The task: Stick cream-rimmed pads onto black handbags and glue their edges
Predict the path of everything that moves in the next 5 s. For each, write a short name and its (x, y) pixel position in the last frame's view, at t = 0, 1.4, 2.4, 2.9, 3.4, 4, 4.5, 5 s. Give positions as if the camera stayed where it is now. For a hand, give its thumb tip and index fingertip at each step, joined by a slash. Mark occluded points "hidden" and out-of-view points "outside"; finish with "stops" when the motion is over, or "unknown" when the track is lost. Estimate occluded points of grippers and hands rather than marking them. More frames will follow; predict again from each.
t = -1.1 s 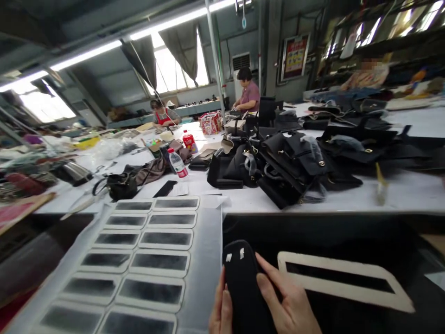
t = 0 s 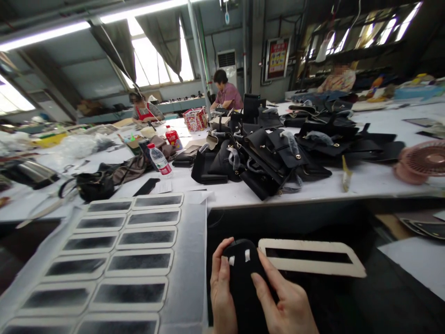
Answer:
black handbag with white tabs: (245, 286) (248, 296) (252, 291) (256, 299) (255, 289) (253, 300) (256, 295) (253, 304)
left hand: (223, 256)/(228, 243) (223, 259)/(249, 265) (228, 259)/(253, 262) (234, 264)/(261, 275) (230, 256)/(243, 234) (250, 255)/(261, 254) (255, 258)/(257, 249) (235, 250)/(249, 245)
right hand: (256, 277)/(252, 248) (268, 274)/(255, 277) (268, 265)/(269, 278) (285, 299)/(266, 299) (264, 260)/(249, 253) (272, 285)/(267, 304) (268, 261)/(263, 271) (275, 295)/(263, 303)

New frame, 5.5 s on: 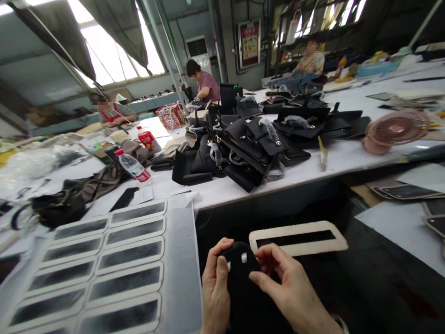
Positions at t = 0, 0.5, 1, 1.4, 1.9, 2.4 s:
black handbag with white tabs: (245, 289) (244, 291) (248, 276) (245, 282) (241, 284) (246, 283)
left hand: (219, 253)/(228, 245) (222, 250)/(228, 244) (244, 279)/(228, 255) (228, 267)/(226, 247) (212, 262)/(231, 237) (244, 266)/(235, 238)
right hand: (253, 270)/(255, 264) (249, 262)/(253, 261) (254, 267)/(255, 244) (251, 264)/(250, 235) (258, 257)/(257, 258) (249, 243)/(249, 248)

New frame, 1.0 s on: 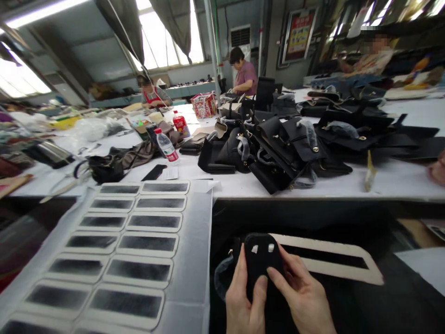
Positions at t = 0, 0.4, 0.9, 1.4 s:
left hand: (258, 275)/(243, 248) (245, 259)/(243, 240) (231, 249)/(250, 232) (263, 262)/(256, 233)
right hand: (270, 267)/(272, 245) (268, 263)/(270, 235) (278, 258)/(276, 259) (271, 243)/(269, 247)

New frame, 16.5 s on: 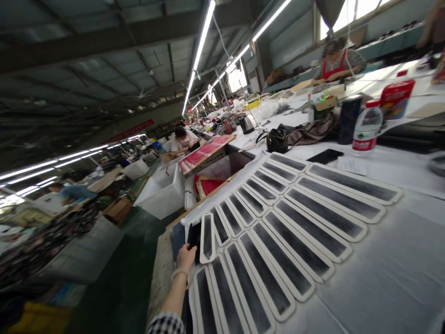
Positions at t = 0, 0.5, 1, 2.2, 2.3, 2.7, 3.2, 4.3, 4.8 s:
cream-rimmed black pad: (194, 238) (216, 230) (251, 215) hidden hidden hidden hidden hidden hidden

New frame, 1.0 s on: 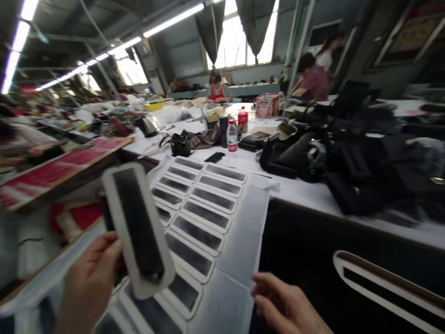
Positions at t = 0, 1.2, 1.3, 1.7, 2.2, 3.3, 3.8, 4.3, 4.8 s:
black handbag with wrapped handle: hidden outside (431, 278) (405, 294) (378, 314) (369, 310) (357, 308) (356, 304) (362, 302)
cream-rimmed black pad: (138, 229) outside outside (444, 285) (405, 292) (392, 286) (380, 286) (381, 288) (386, 285)
left hand: (125, 239)/(129, 240) (397, 253)/(391, 243) (381, 260)/(380, 254) (366, 278)/(374, 270) (329, 254)/(337, 262) (328, 252)/(340, 259) (323, 255)/(333, 257) (330, 254)/(336, 253) (342, 262)/(338, 253)
right hand: (264, 290)/(256, 269) outside outside outside outside/(425, 284) (424, 304)/(395, 284) (371, 292)/(351, 272) (363, 286)/(345, 265) (366, 282)/(353, 263)

